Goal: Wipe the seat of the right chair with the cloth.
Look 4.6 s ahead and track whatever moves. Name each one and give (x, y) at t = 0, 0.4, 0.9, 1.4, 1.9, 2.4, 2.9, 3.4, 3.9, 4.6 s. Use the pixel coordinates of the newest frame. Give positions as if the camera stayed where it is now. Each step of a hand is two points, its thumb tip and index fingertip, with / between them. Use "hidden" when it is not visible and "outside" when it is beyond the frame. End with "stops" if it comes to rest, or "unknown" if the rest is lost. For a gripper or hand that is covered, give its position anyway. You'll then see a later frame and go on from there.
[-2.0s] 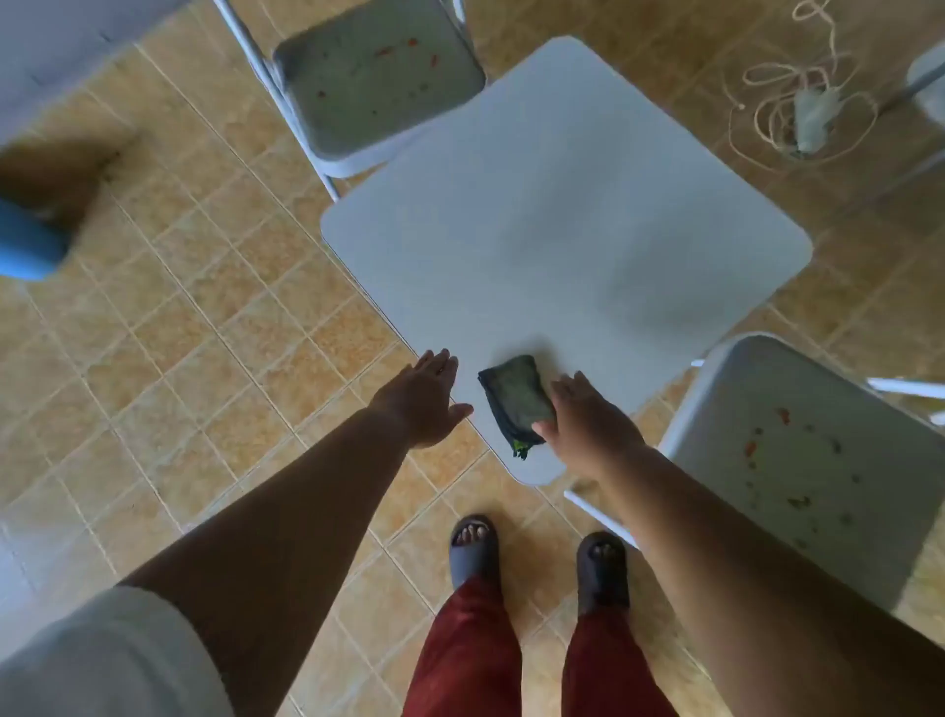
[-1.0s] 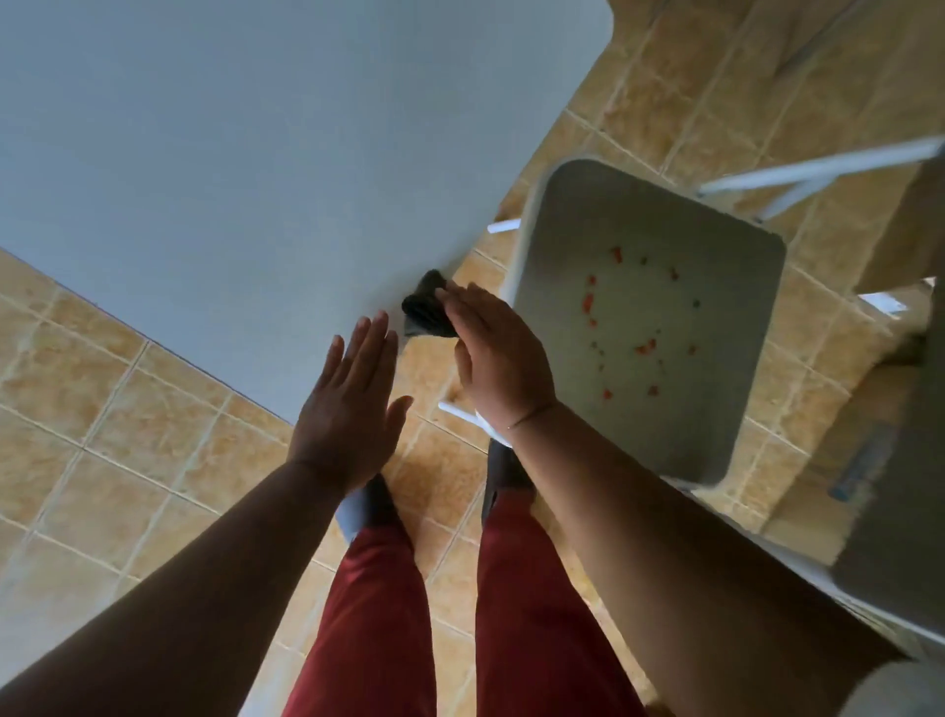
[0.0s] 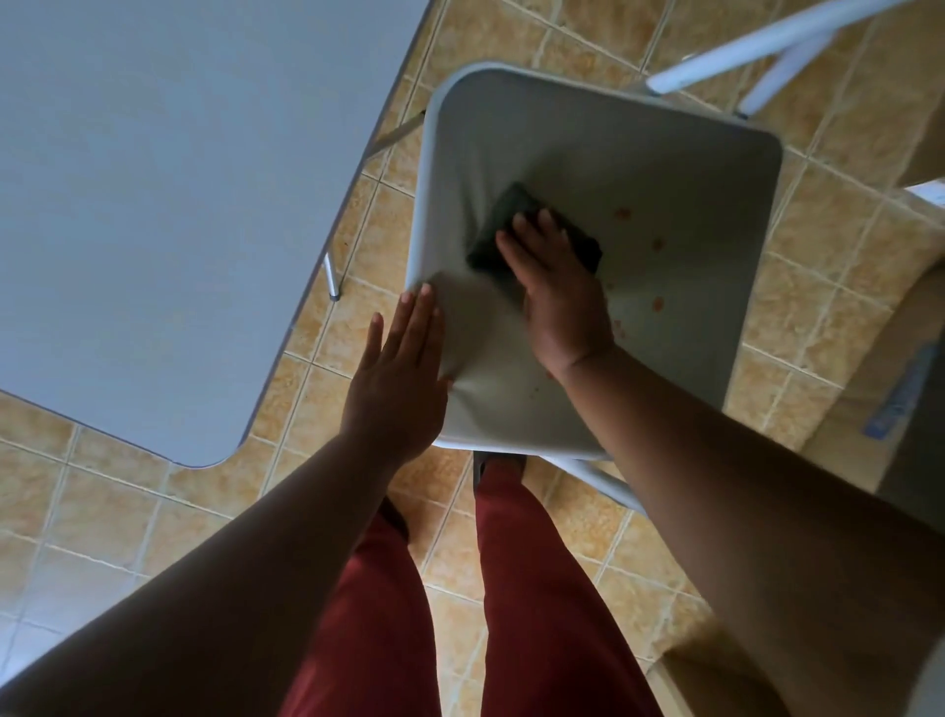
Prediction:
dark green cloth: (529, 237) (557, 232) (567, 300) (682, 233) (648, 324) (619, 302) (531, 400) (780, 174) (589, 245) (558, 308)
left hand: (445, 379)/(431, 307) (454, 384)/(435, 306) (452, 389)/(435, 310) (452, 402)/(439, 322) (475, 408)/(465, 325) (451, 404)/(440, 322) (447, 402)/(433, 326) (465, 371)/(447, 286) stops
right hand: (535, 273)/(509, 238) (600, 268)/(578, 215) (562, 345)/(553, 303) (699, 281)/(701, 234) (643, 360)/(648, 316) (613, 330)/(652, 276) (502, 445)/(503, 393) (818, 173)/(835, 127) (552, 326)/(545, 257) (588, 302)/(600, 288)

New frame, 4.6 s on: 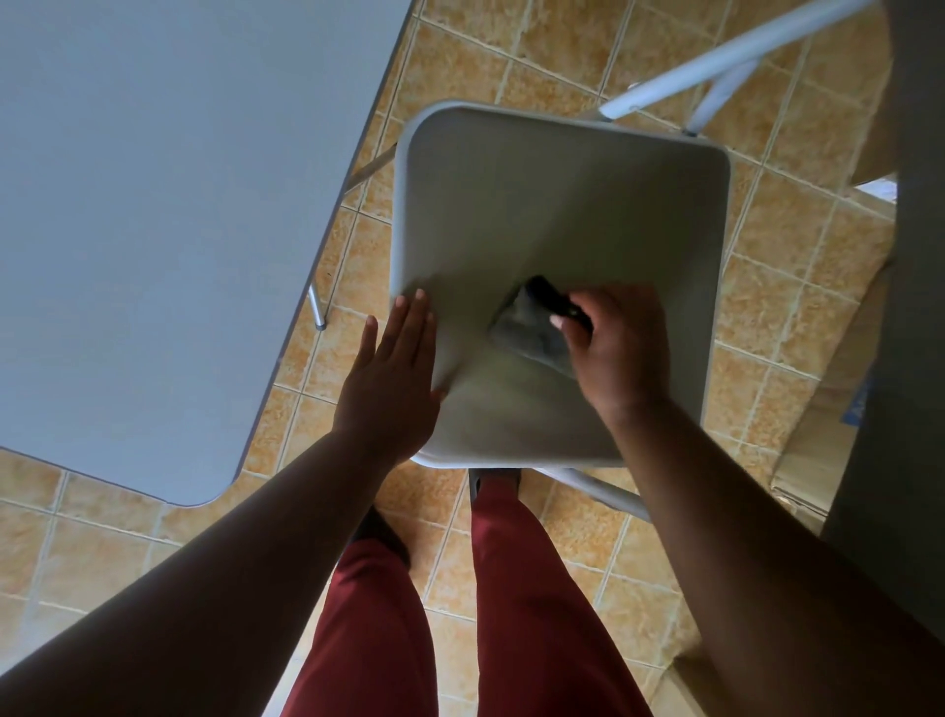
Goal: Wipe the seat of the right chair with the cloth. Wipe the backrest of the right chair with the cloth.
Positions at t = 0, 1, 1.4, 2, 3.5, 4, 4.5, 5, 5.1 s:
dark green cloth: (534, 322) (502, 386) (587, 158) (502, 132) (666, 298) (525, 411) (548, 344) outside outside
left hand: (444, 388)/(424, 310) (440, 388)/(421, 314) (437, 389)/(416, 321) (426, 411)/(401, 343) (446, 444)/(422, 368) (438, 456)/(414, 379) (511, 458)/(465, 366) outside outside
right hand: (563, 315)/(574, 301) (534, 404)/(515, 363) (609, 187)/(604, 136) (535, 173)/(521, 114) (689, 340)/(690, 290) (521, 458)/(525, 411) (576, 381)/(562, 318) outside outside

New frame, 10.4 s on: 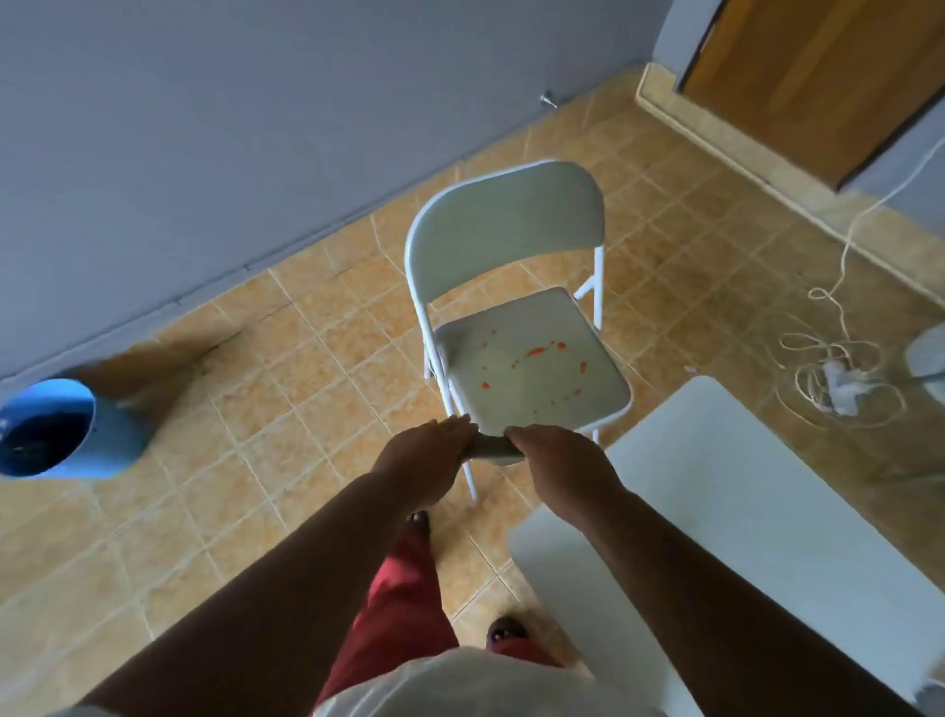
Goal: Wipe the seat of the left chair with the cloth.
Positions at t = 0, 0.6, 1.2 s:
dark green cloth: (493, 446) (511, 397) (516, 418)
left hand: (465, 446)/(476, 417) (491, 394)/(504, 378) (487, 444)/(491, 411)
right hand: (529, 453)/(507, 428) (532, 405)/(524, 386) (507, 435)/(502, 417)

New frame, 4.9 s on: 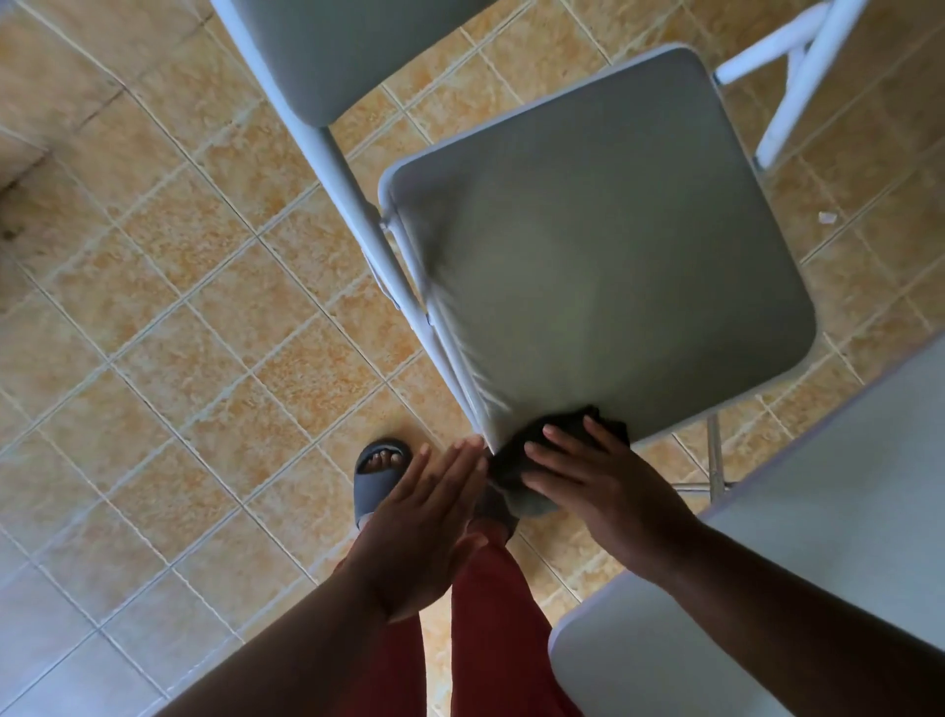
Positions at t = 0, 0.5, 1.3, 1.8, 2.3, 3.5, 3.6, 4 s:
dark green cloth: (543, 455) (720, 223) (656, 73) (469, 246) (598, 299) (566, 410) (610, 340) outside
left hand: (479, 532)/(481, 460) (511, 432)/(506, 360) (513, 433)/(497, 359) (513, 434)/(498, 359) (511, 436)/(494, 357) (512, 447)/(506, 355) (520, 414)/(524, 316) outside
right hand: (571, 484)/(531, 476) (746, 259)/(726, 223) (693, 76)/(682, 59) (499, 267)/(469, 270) (594, 333)/(577, 303) (583, 466)/(586, 401) (625, 392)/(649, 319) outside

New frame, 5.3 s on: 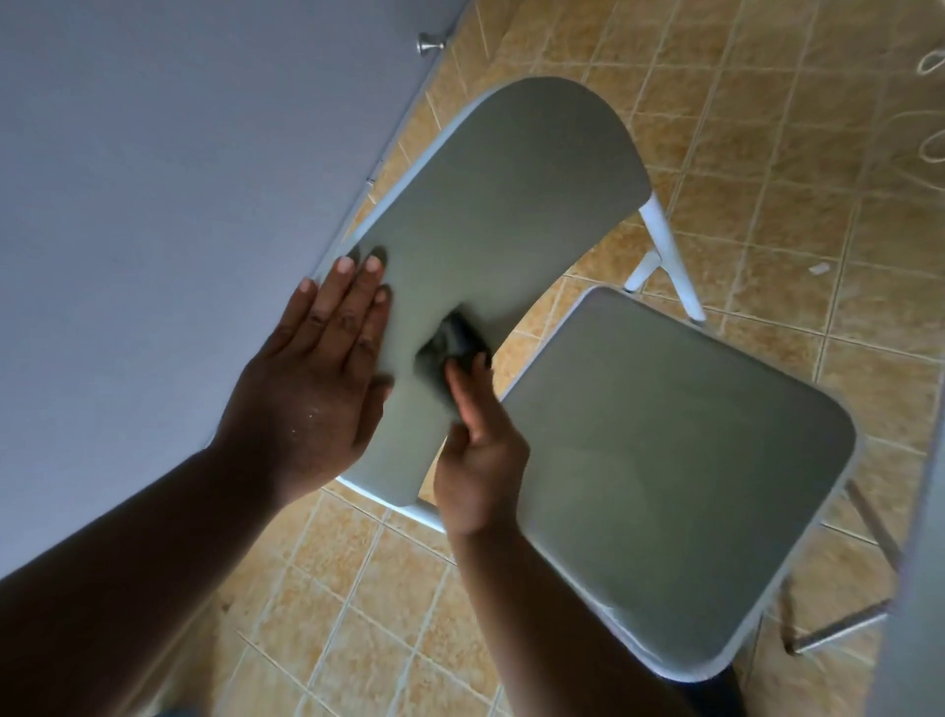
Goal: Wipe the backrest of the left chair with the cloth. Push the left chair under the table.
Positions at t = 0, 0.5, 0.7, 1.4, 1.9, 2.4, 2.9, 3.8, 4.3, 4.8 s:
dark green cloth: (450, 355) (575, 129) (457, 130) (392, 497) (585, 100) (389, 491) (499, 287) (709, 602) outside outside
left hand: (382, 366)/(375, 283) (352, 389)/(351, 308) (331, 411)/(320, 328) (291, 464)/(291, 373) (360, 381)/(351, 300) (330, 391)/(347, 303) (335, 396)/(348, 308) (617, 612)/(664, 576) outside outside
right hand: (470, 424)/(453, 363) (588, 194)/(594, 134) (480, 200)/(465, 131) (428, 517)/(393, 506) (599, 121)/(591, 92) (429, 517)/(391, 485) (514, 360)/(505, 304) (779, 658)/(747, 619) outside outside

